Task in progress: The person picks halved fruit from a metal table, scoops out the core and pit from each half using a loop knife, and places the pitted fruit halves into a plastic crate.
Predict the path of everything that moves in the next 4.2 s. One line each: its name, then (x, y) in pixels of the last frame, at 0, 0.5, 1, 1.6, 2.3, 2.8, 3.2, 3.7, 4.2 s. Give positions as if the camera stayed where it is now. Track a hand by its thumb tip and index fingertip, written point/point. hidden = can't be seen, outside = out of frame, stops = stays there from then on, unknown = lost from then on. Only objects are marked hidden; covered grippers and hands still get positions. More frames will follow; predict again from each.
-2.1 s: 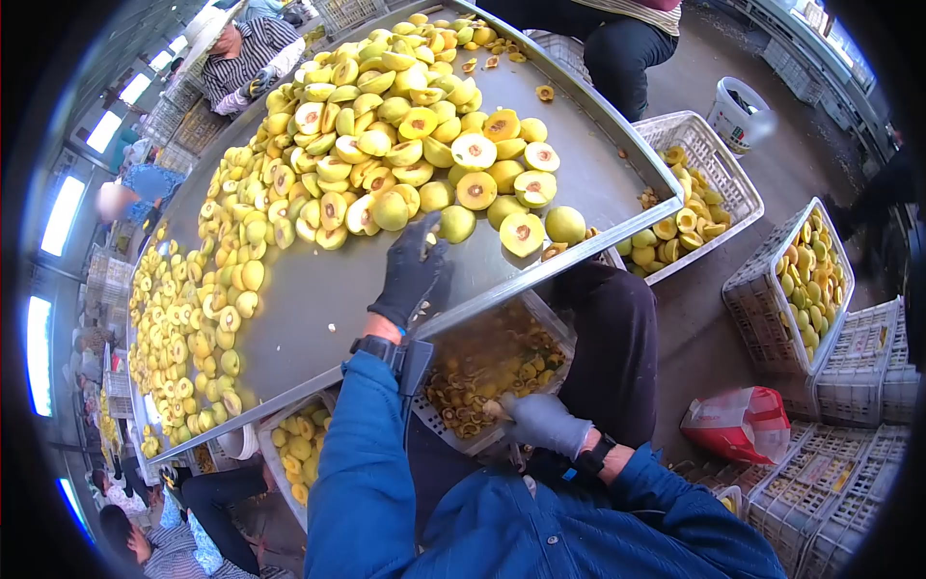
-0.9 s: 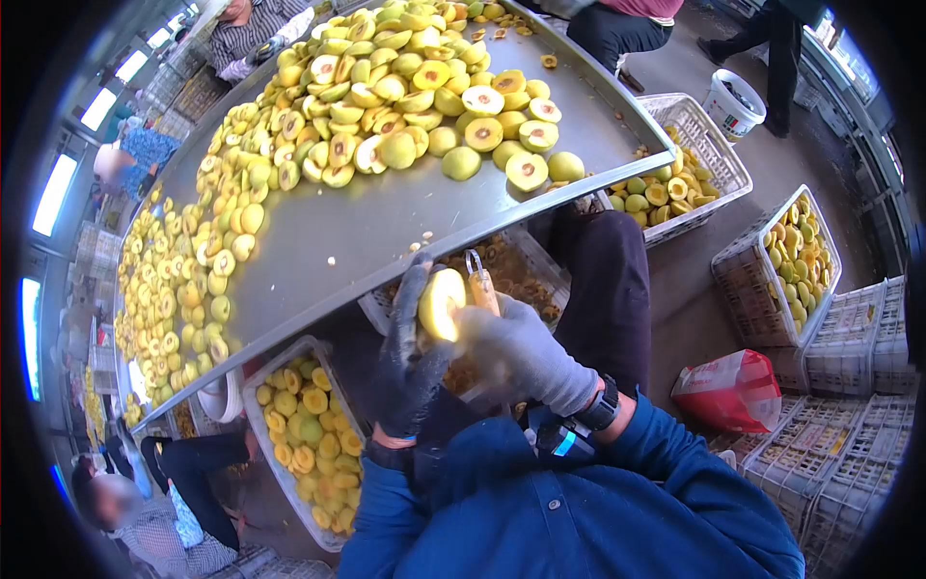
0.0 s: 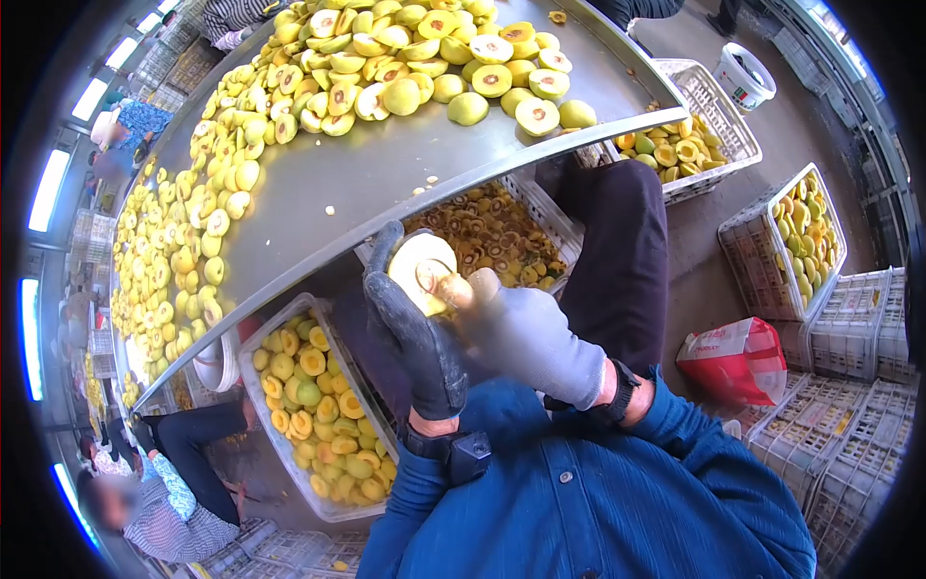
wooden-handled loop knife: (449, 285) (475, 312) (461, 330) (463, 298) (492, 344) (482, 348) (488, 345) (480, 341) (487, 317)
white plastic crate of pitted fruit: (318, 408) (318, 408) (318, 408) (318, 408) (318, 408) (333, 416) (341, 408) (340, 408) (308, 353)
yellow fruit half: (422, 271) (445, 286) (453, 292) (356, 313) (327, 503) hidden hidden hidden hidden
left hand: (375, 286)/(396, 240) (390, 265)/(425, 225) (383, 276)/(455, 246) (357, 314)/(338, 284) (315, 503)/(310, 495) (341, 506)/(324, 504) (338, 503)/(333, 503) (347, 492)/(345, 492) (275, 230)/(263, 214)
right hand: (461, 321)/(478, 308) (482, 363)/(481, 366) (472, 365)/(480, 364) (464, 317)/(474, 302) (491, 361)/(500, 347) (485, 362)/(492, 346) (487, 360)/(499, 347) (484, 359)/(498, 345) (481, 329)/(498, 326)

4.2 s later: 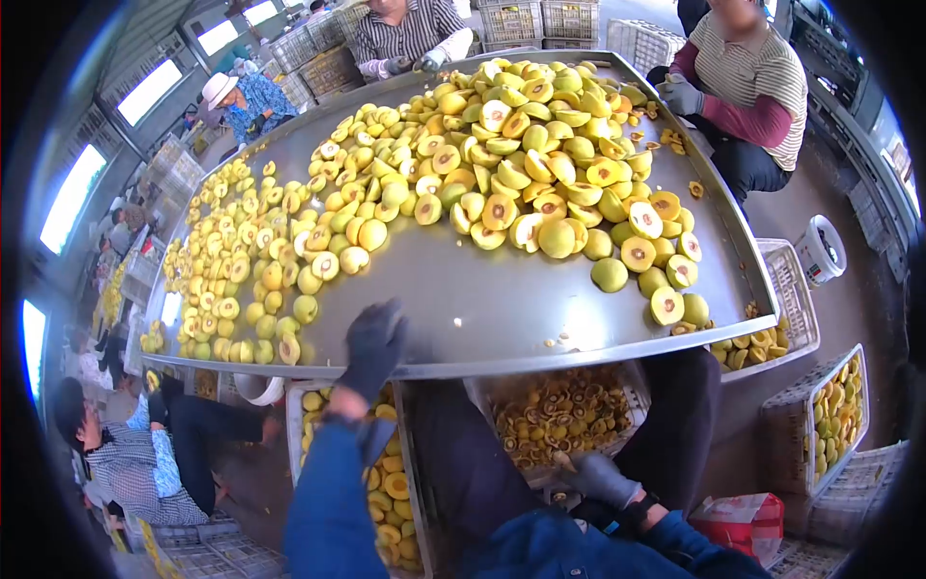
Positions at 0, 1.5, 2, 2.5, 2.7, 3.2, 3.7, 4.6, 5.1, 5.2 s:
wooden-handled loop knife: (564, 462) (555, 453) (553, 449) (556, 445) (558, 447) (553, 450) (558, 449) (549, 458) stops
yellow fruit half: hidden hidden hidden hidden hidden (515, 223) (464, 292) (464, 292) (495, 288) (497, 286)
yellow fruit half: hidden hidden hidden (432, 292) (436, 291) (447, 288) (457, 285) stops
yellow fruit half: (667, 305) (667, 305) (667, 305) (667, 305) (667, 305) (667, 305) (670, 309) (682, 286) stops
left hand: (403, 323)/(397, 302) (618, 315)/(633, 299) (508, 237)/(506, 212) (490, 335)/(503, 299) (490, 250)/(488, 211) (542, 234)/(536, 197) (665, 324)/(690, 292) (460, 308)/(451, 274) (492, 309)/(496, 266) (499, 306)/(497, 262)
right hand: (557, 472)/(569, 470) (552, 459)/(556, 466) (547, 456)/(554, 464) (564, 433)/(553, 455) (563, 439)/(554, 460) (552, 449)/(556, 458) (562, 463)/(566, 464) (548, 465)/(560, 467) stops

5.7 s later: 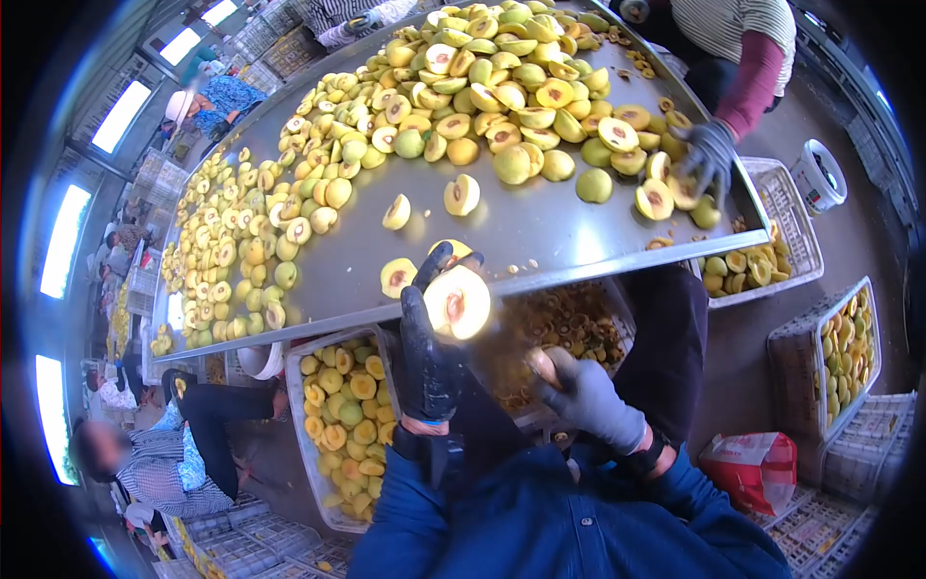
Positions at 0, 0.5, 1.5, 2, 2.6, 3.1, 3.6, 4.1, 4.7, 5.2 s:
wooden-handled loop knife: (541, 363) (514, 365) (517, 421) (521, 411) (515, 379) (566, 370) (570, 390) (572, 380) (578, 354) (584, 325)
yellow fruit half: (457, 304) (496, 354) (515, 410) (517, 398) (502, 343) (409, 387) (339, 369) hidden hidden hidden
yellow fruit half: (398, 278) (398, 278) (398, 278) (398, 278) (398, 278) (398, 278) (398, 278) (398, 278) (399, 278) (455, 298)
left hand: (421, 289)/(443, 253) (466, 349)/(484, 316) (480, 396)/(516, 356) (443, 382)/(511, 358) (439, 325)/(490, 305) (381, 391)/(395, 370) (340, 368)/(332, 360) (373, 348)/(362, 330) (399, 286)/(377, 265) (475, 325)/(459, 265)
right hand: (534, 382)/(542, 366) (522, 386)/(547, 383) (525, 456)/(527, 437) (530, 448)/(524, 422) (523, 408)/(525, 392) (565, 382)/(579, 372) (568, 404)/(581, 392) (567, 394)/(582, 384) (561, 402)/(569, 391) (570, 359)/(571, 337)

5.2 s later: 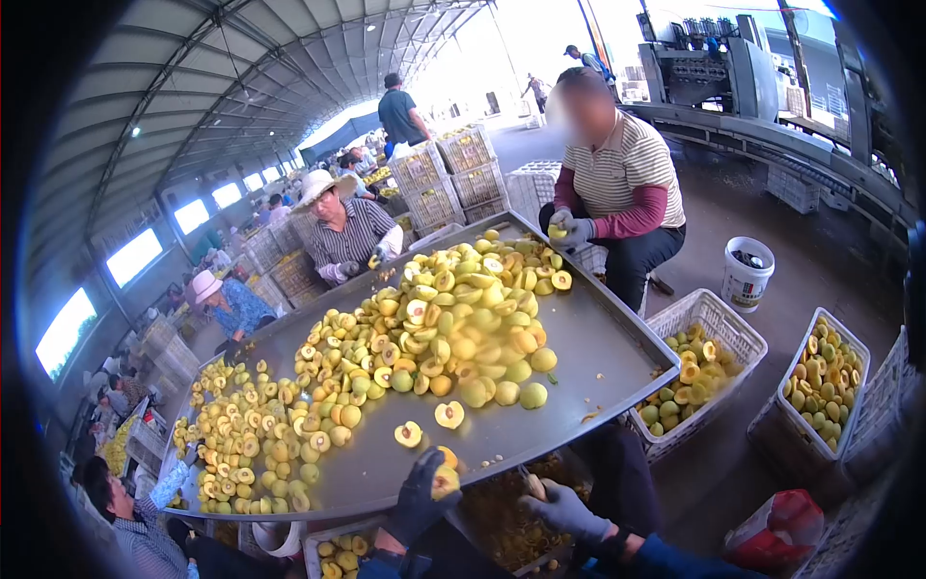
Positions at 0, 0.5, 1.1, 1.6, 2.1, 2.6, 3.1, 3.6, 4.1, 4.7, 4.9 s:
wooden-handled loop knife: (532, 483) (505, 505) (489, 532) (494, 545) (493, 543) (556, 502) (544, 519) (500, 470) (491, 522) (490, 530) (490, 531)
yellow fruit half: (443, 481) (488, 510) (477, 527) (481, 527) (480, 522) (396, 571) hidden hidden hidden hidden hidden
yellow fruit half: (446, 457) (446, 457) (446, 457) (446, 457) (446, 457) (446, 457) (446, 457) (472, 486) (476, 518) stops
left hand: (456, 493)/(440, 457) (477, 504)/(475, 483) (448, 520)/(460, 500) (456, 515)/(480, 505) (436, 511)/(479, 496) (372, 565)/(383, 557) (422, 472)/(409, 457) (463, 481)/(453, 470) (457, 508)/(469, 492) (453, 513)/(467, 499) (452, 515)/(469, 502)
right hand: (525, 506)/(528, 494) (494, 513)/(503, 509) (496, 543)/(511, 540) (500, 559)/(503, 551) (495, 562)/(499, 567) (556, 513)/(561, 500) (543, 527)/(554, 520) (488, 485)/(493, 471) (496, 531)/(512, 527) (506, 545)/(512, 537) (506, 547)/(510, 536)

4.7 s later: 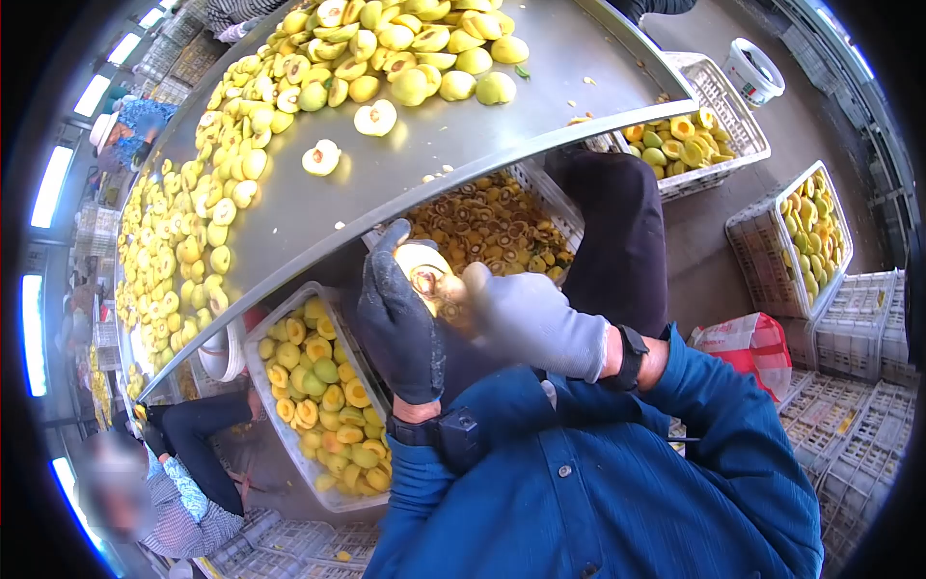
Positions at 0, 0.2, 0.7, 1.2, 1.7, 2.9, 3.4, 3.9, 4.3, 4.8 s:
wooden-handled loop knife: (446, 287) (445, 289) (452, 293) (455, 322) (445, 308) (512, 266) (514, 286) (502, 288) (505, 286) (455, 193)
yellow fruit half: (421, 275) (420, 277) (422, 273) (421, 289) (414, 272) (313, 378) (258, 366) hidden hidden hidden
yellow fruit half: (321, 158) (321, 158) (321, 158) (321, 158) (321, 158) (321, 158) (321, 158) (321, 158) (321, 158) (419, 240)
left hand: (381, 261)/(403, 233) (379, 265)/(407, 237) (388, 256)/(415, 234) (374, 286)/(416, 250) (361, 255)/(422, 242) (299, 388)/(295, 377) (260, 369)/(245, 368) (271, 364)/(268, 358) (311, 183)/(284, 159) (401, 243)/(404, 188)
right hand: (473, 312)/(482, 297) (473, 315)/(477, 295) (475, 319)/(475, 305) (476, 351)/(467, 330) (465, 343)/(461, 334) (513, 282)/(524, 264) (518, 303)/(530, 285) (504, 302)/(520, 291) (506, 302)/(520, 288) (439, 209)/(436, 211)

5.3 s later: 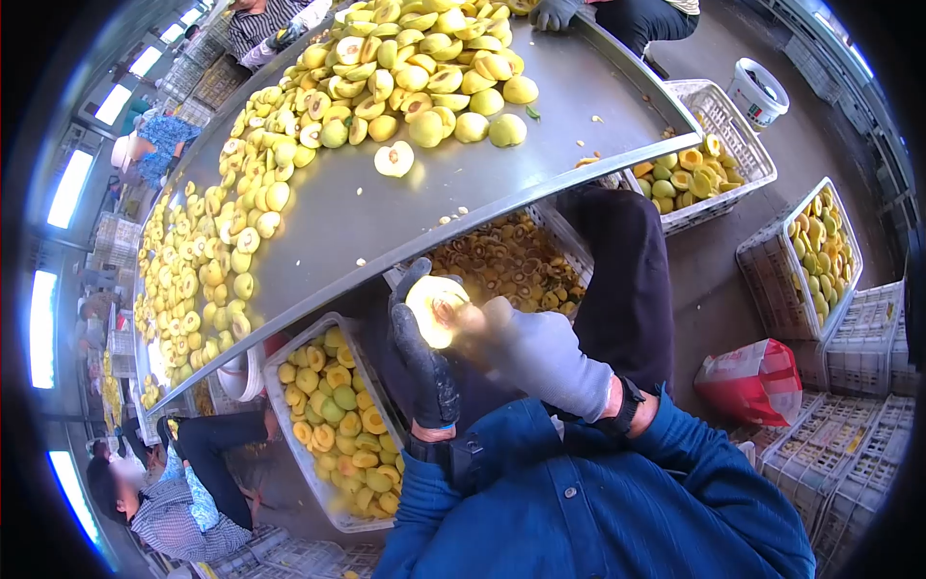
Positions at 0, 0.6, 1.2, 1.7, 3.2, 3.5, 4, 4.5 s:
wooden-handled loop knife: (463, 314) (470, 333) (456, 374) (450, 355) (489, 238) (403, 197) (453, 172) (442, 165)
yellow fruit half: (437, 308) (442, 310) (404, 328) (403, 318) hidden hidden hidden hidden
yellow fruit half: (394, 159) (394, 159) (394, 159) (394, 159) (408, 197) (390, 204) (434, 173) (457, 141)
yellow fruit half: hidden hidden hidden hidden (269, 224) (269, 224) (269, 224) (329, 190)
yellow fruit half: hidden hidden hidden hidden (277, 196) (277, 196) (277, 196) (371, 199)
left hand: (398, 308)/(425, 273) (412, 308)/(432, 281) (482, 276)/(491, 259) (421, 284)/(445, 267) (420, 215)/(401, 171) (386, 221)/(358, 182) (266, 229)/(244, 222) (311, 177)/(305, 155)
right hand: (475, 338)/(496, 331) (478, 363)/(487, 356) (474, 406)/(464, 400) (469, 397)/(456, 396) (487, 258)/(495, 240) (407, 209)/(410, 190) (459, 186)/(447, 161) (442, 186)/(439, 150)

